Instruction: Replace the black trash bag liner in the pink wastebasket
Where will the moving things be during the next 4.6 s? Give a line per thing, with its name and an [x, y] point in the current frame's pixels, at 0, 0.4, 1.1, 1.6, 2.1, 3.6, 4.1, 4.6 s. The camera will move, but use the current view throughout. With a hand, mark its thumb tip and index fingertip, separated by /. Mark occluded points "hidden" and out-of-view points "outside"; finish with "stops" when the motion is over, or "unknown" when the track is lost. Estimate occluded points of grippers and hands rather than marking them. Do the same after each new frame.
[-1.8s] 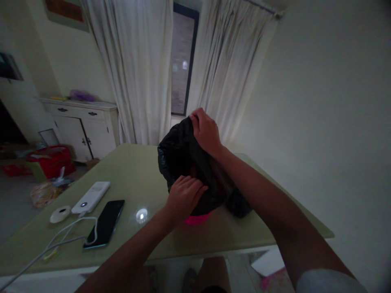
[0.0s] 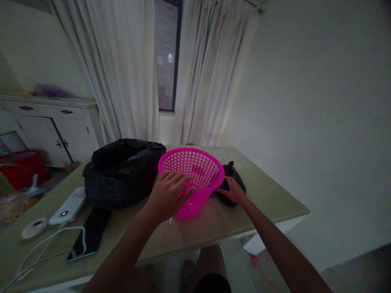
black trash bag with rubbish: [231, 186] [252, 160] [198, 165] [194, 177] [194, 174] [191, 166] [195, 188] [196, 190]
pink plastic wastebasket: [192, 182] [194, 182] [191, 197] stops
left hand: [192, 186]/[191, 183] [197, 191]/[188, 196] [193, 147]/[190, 151] [186, 157]/[185, 160] [182, 165]/[179, 165] [160, 148]/[157, 146] [143, 184]/[137, 176] [152, 223]/[139, 191]
right hand: [220, 189]/[222, 178] [267, 146]/[263, 146] [205, 143]/[199, 143] [197, 165]/[192, 156] [202, 161]/[200, 159] [212, 163]/[215, 156] [237, 199]/[230, 195] [238, 191]/[238, 176]

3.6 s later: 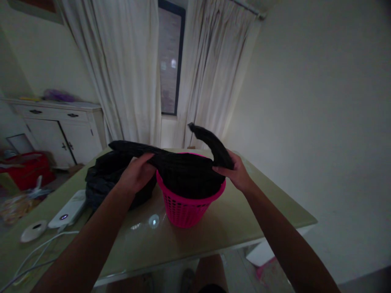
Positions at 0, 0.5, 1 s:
black trash bag with rubbish: [189, 173] [194, 194] [194, 196]
left hand: [158, 153]/[156, 151] [141, 189]/[136, 181] [148, 231]/[137, 197]
right hand: [211, 169]/[214, 161] [237, 207]/[230, 203] [238, 198]/[239, 183]

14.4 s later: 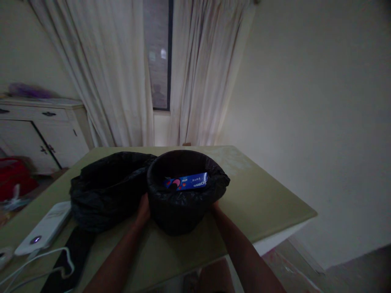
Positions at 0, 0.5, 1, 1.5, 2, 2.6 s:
black trash bag with rubbish: [185, 197] [183, 199] [188, 197] [185, 198] [178, 192] [179, 189]
left hand: [161, 190]/[160, 194] [142, 215]/[146, 214] [142, 205]/[138, 191] [147, 201]/[145, 195] [151, 198]/[150, 196] [162, 196]/[158, 197]

